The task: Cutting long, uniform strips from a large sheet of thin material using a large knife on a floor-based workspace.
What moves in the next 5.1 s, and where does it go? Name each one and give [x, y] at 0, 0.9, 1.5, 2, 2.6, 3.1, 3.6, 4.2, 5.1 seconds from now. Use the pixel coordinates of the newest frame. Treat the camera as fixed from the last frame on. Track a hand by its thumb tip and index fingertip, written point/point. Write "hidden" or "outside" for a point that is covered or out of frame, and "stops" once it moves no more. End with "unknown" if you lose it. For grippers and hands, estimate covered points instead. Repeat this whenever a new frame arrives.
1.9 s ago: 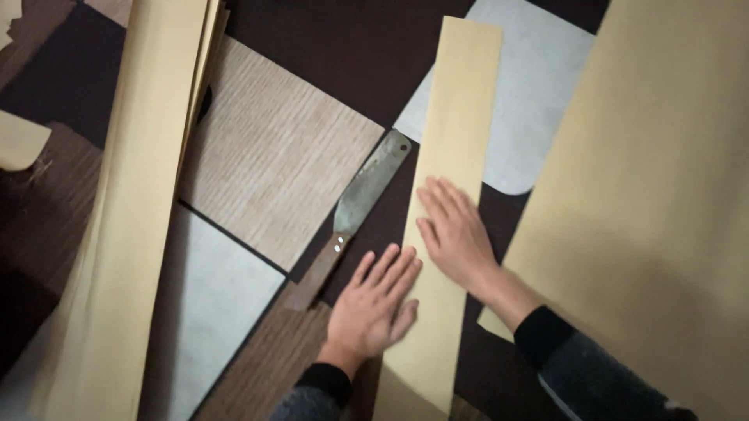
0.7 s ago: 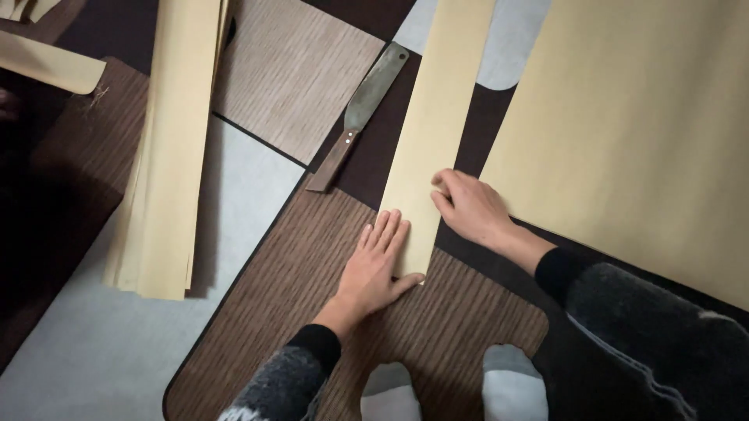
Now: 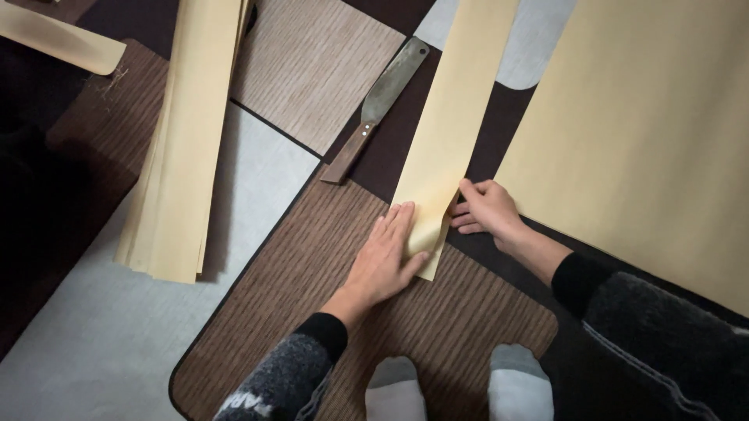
large knife with wooden handle: [377, 106] [369, 130] [346, 192] [361, 281] [376, 340] [370, 334] [376, 321] [374, 322] [370, 325]
long folded yellow paper strip: [454, 117] [457, 111] [453, 118] [456, 123] [448, 132] [446, 132] [444, 146] stops
left hand: [425, 259]/[411, 204] [361, 193]/[340, 151] [350, 230]/[327, 227] [353, 317]/[334, 307] [370, 372]/[351, 352] [369, 371]/[352, 351] [381, 351]/[362, 335] [380, 352]/[360, 337] [377, 357]/[355, 341]
right hand: [466, 181]/[471, 192] [447, 195]/[450, 203] [456, 204]/[459, 213] [456, 206]/[463, 221] [450, 211]/[469, 226] [435, 197]/[442, 154] [416, 202]/[444, 167] [416, 205]/[430, 163] [415, 207]/[429, 167]

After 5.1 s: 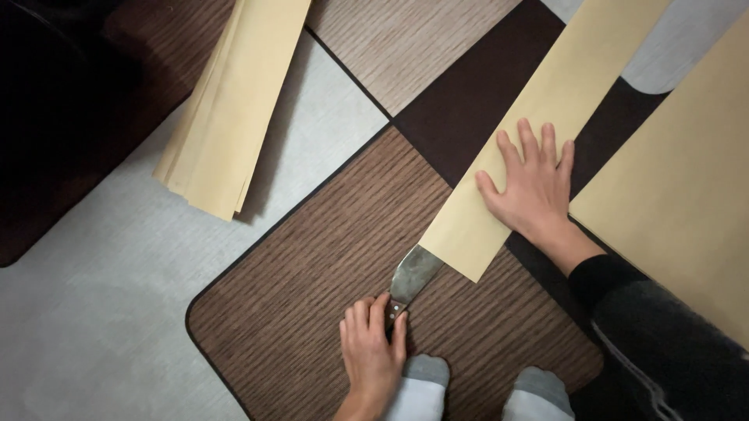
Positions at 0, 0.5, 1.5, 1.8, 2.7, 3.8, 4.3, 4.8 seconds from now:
large knife with wooden handle: [406, 284] [410, 284] [396, 295] [401, 289] [403, 287] [406, 285] [410, 277] [416, 258]
left hand: [403, 316]/[385, 295] [406, 314]/[389, 293] [390, 329]/[372, 308] [398, 319]/[381, 298] [398, 317]/[381, 296] [398, 318]/[382, 296] [404, 307]/[388, 286] [411, 288]/[395, 266]
right hand: [481, 176]/[507, 135] [477, 173]/[506, 131] [478, 176]/[506, 134] [476, 174]/[506, 135] [477, 178]/[507, 138] [473, 186]/[505, 144] stops

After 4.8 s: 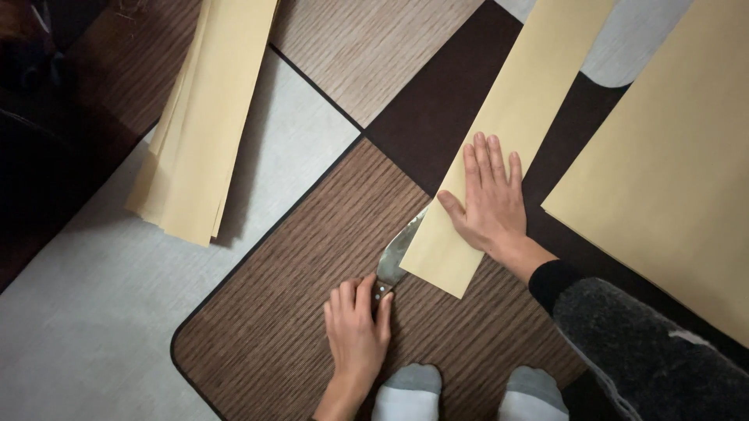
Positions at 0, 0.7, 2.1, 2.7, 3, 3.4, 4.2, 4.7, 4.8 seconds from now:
large knife with wooden handle: [392, 265] [397, 249] [390, 251] [393, 241] [396, 233] [402, 217] [415, 186] [424, 161] [424, 157]
left hand: [389, 296]/[371, 275] [388, 297]/[374, 257] [384, 287]/[368, 261] [387, 278]/[371, 255] [390, 270]/[373, 246] [394, 252]/[378, 229] [404, 220]/[388, 197] [411, 194]/[397, 171] [412, 189]/[398, 168]
right hand: [443, 192]/[471, 144] [444, 190]/[472, 144] [485, 114]/[502, 77] [486, 113]/[501, 77] [486, 113]/[502, 79] [487, 113]/[502, 79] [487, 113]/[512, 74] stops

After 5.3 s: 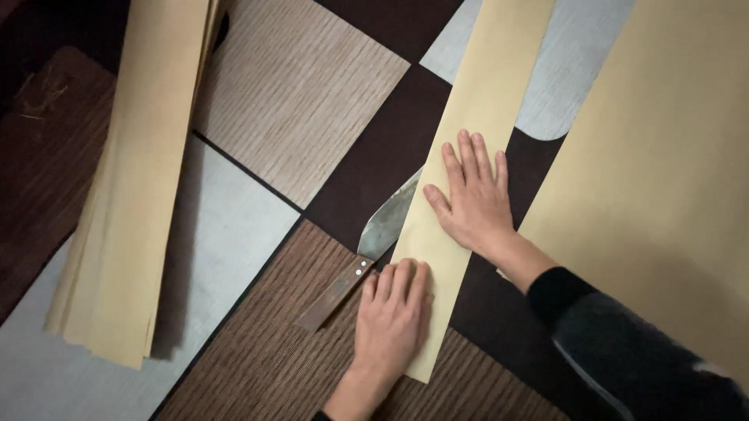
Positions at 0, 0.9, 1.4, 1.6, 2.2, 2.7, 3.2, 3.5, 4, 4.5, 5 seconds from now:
large knife with wooden handle: [374, 242] [377, 247] [382, 244] [385, 234] [398, 194] [405, 172] [413, 149] [418, 137] [423, 118] [427, 89] [440, 60]
left hand: [429, 294]/[419, 260] [363, 293]/[346, 267] [371, 291]/[352, 268] [375, 282]/[355, 258] [386, 239]/[368, 216] [392, 216]/[375, 191] [400, 194]/[383, 169] [402, 182]/[387, 156] [409, 161]/[394, 136] [417, 131]/[401, 109] [427, 102]/[412, 83]
right hand: [429, 187]/[450, 145] [451, 127]/[468, 86] [453, 123]/[470, 83] [453, 123]/[473, 81] [451, 123]/[475, 79] [451, 125]/[477, 80] [452, 126]/[478, 78] [452, 124]/[481, 76] [449, 128]/[479, 79] [440, 130]/[469, 83] [440, 132]/[469, 85]

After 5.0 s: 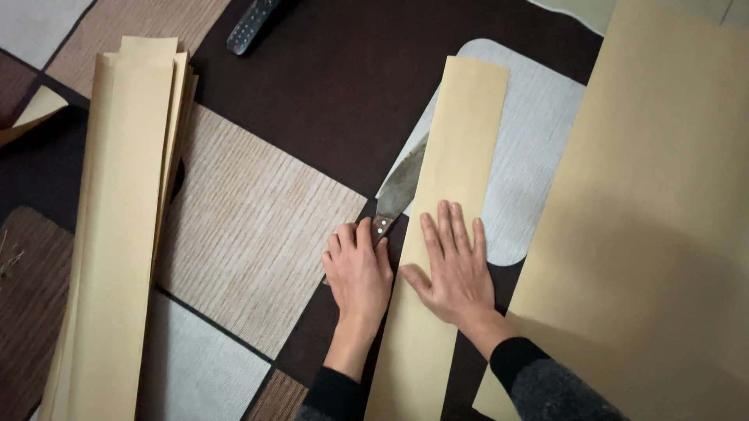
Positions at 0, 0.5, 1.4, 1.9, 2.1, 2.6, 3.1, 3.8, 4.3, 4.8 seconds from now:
large knife with wooden handle: [393, 199] [398, 166] [411, 123] [384, 121] [346, 192] [323, 267] stops
long folded yellow paper strip: [435, 271] [435, 271] [435, 271] [435, 271] [435, 271] [435, 271] [435, 271] [410, 313] [363, 312] [117, 366]
left hand: [386, 241]/[369, 223] [391, 211]/[374, 190] [403, 168]/[385, 146] [386, 170]/[364, 151] [347, 237]/[326, 220] [358, 403]/[334, 370] outside outside outside outside
right hand: [402, 267]/[426, 216] [401, 265]/[424, 213] [398, 265]/[423, 212] [395, 264]/[421, 211] [403, 272]/[421, 227] [429, 238]/[445, 225] [438, 354]/[439, 314] [453, 334]/[434, 328] [407, 324]/[412, 276] [130, 392]/[150, 335]

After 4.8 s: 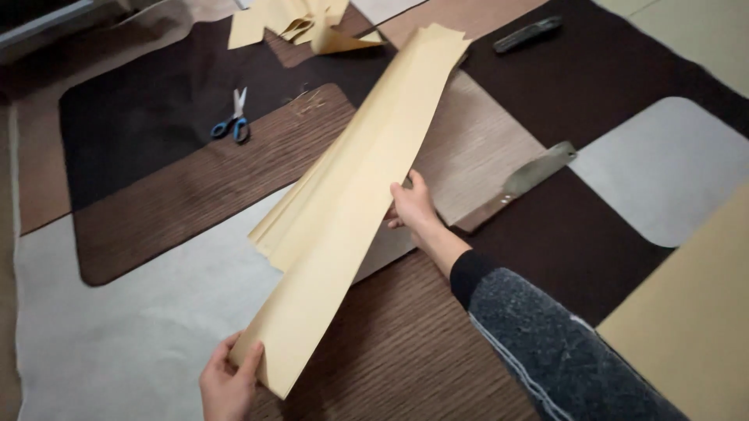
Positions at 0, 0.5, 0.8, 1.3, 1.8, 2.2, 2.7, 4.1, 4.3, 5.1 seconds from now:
large knife with wooden handle: [518, 185] [518, 185] [518, 185] [518, 185] [508, 179] [482, 205] stops
long folded yellow paper strip: [357, 193] [357, 155] [374, 147] [360, 139] stops
large yellow paper sheet: [696, 304] [696, 304] [696, 304] [696, 304] [696, 304] [696, 304] outside outside [717, 316] [641, 244]
left hand: [257, 348]/[247, 337] [269, 250]/[262, 239] [292, 229]/[266, 213] [480, 248]/[486, 208] [460, 233]/[475, 214] [449, 272]/[460, 250] [513, 274]/[536, 255] [504, 303]/[495, 300] [483, 299]/[474, 296] [449, 289]/[456, 269]
right hand: [395, 187]/[404, 173] [374, 241]/[390, 219] [436, 231]/[446, 218] [542, 278]/[543, 258] [608, 350]/[623, 315] [620, 346]/[629, 327] [640, 338]/[643, 343] [621, 351]/[650, 329] [597, 341]/[623, 316] [563, 285]/[563, 283]

